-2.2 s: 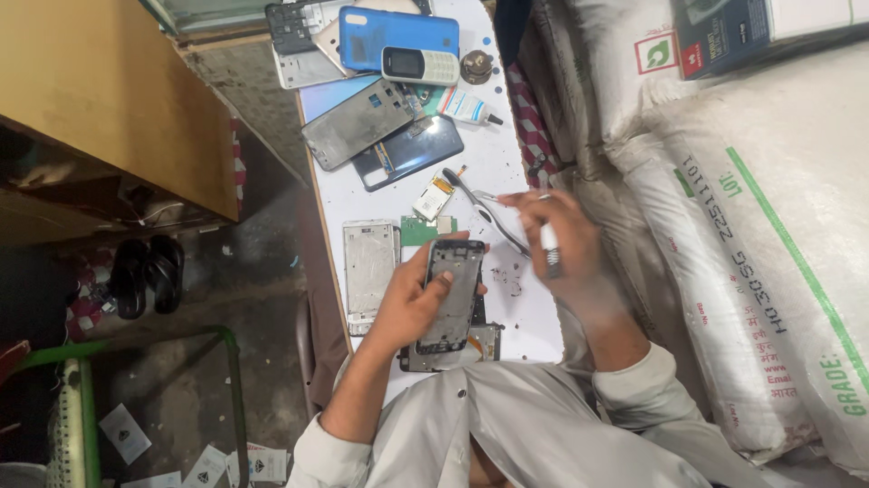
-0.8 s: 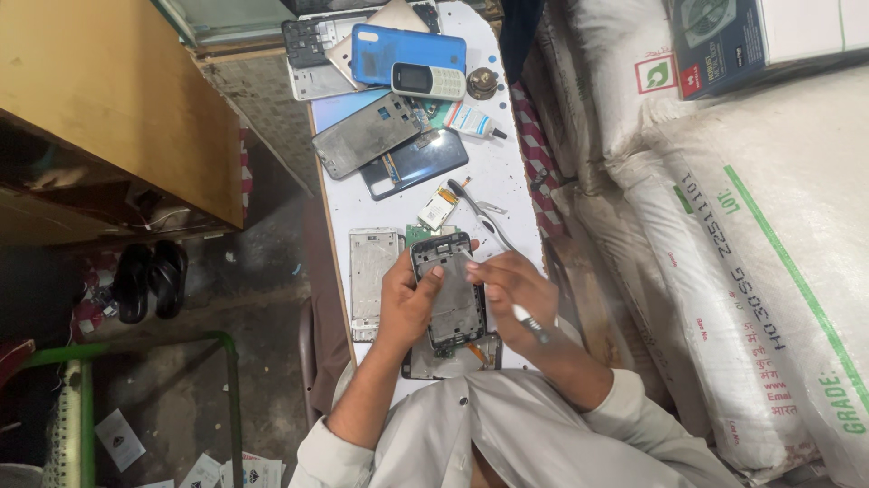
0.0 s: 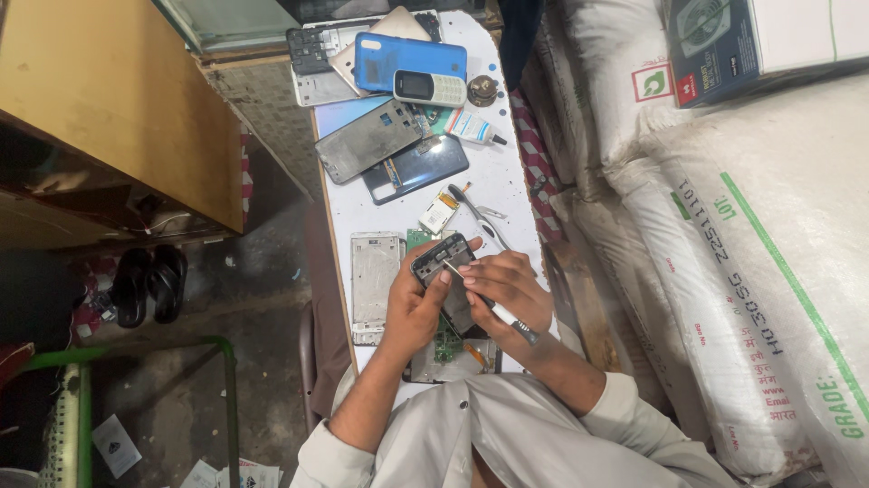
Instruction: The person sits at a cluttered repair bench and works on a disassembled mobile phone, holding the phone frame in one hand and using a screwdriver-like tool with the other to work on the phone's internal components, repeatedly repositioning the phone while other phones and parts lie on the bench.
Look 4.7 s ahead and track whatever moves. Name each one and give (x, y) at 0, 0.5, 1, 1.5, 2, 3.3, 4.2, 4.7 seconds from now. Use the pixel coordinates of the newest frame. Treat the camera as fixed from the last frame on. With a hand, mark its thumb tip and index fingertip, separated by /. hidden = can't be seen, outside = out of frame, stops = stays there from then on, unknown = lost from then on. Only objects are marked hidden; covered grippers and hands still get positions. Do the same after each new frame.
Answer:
black and grey phone frame: (455, 289) (443, 290) (446, 293) (445, 297) (439, 299) (442, 302) (434, 304) (431, 304)
white and black screwdriver: (494, 306) (483, 310) (487, 310) (485, 314) (483, 313) (488, 316) (480, 319) (474, 319)
left hand: (446, 275)/(445, 247) (439, 273)/(438, 237) (441, 274)/(440, 243) (439, 275)/(436, 247) (433, 273)/(430, 243) (442, 281)/(431, 244) (440, 287)/(428, 250) (437, 289)/(426, 250)
right hand: (469, 290)/(470, 281) (458, 292)/(458, 284) (460, 292)/(462, 285) (458, 293)/(460, 285) (456, 296)/(455, 285) (461, 299)/(461, 287) (455, 302)/(455, 292) (450, 299)/(449, 291)

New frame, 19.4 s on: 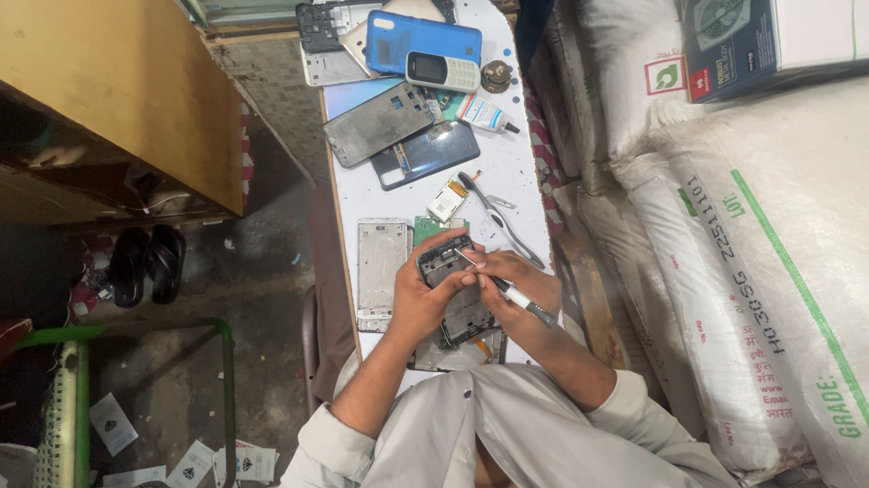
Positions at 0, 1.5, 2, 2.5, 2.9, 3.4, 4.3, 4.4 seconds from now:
left hand: (473, 275)/(461, 232) (404, 260)/(463, 233) stops

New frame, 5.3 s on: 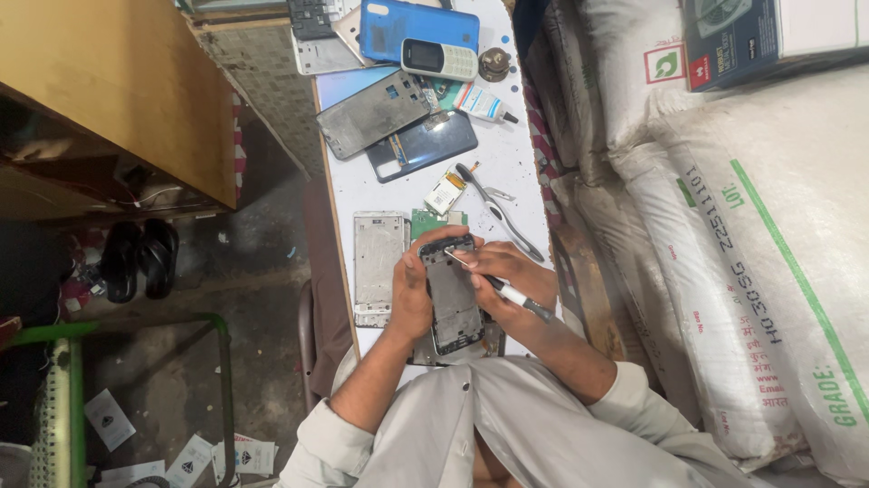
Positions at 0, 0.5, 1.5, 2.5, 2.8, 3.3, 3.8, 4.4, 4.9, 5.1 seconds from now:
black and grey phone frame: (452, 293) (455, 294) (458, 291) (462, 298) stops
white and black screwdriver: (501, 287) (498, 291) (498, 300) (511, 261) (510, 261) (502, 263) (499, 260) (582, 251) (553, 261) (539, 288)
left hand: (406, 257)/(462, 233) (414, 265)/(464, 235) (419, 263)/(464, 230) (426, 261)/(479, 238) (432, 261)/(480, 239) (434, 263)/(478, 243) (435, 258)/(479, 241) (408, 254)/(472, 235) (411, 259)/(475, 238) (426, 257)/(477, 237)
right hand: (473, 274)/(472, 262) (472, 277)/(472, 271) (472, 281)/(474, 272) (466, 264)/(475, 250) (468, 263)/(477, 251) (485, 267)/(472, 257) (499, 273)/(475, 265) (559, 236)/(555, 233) (563, 279)/(527, 237) (555, 293)/(504, 264)

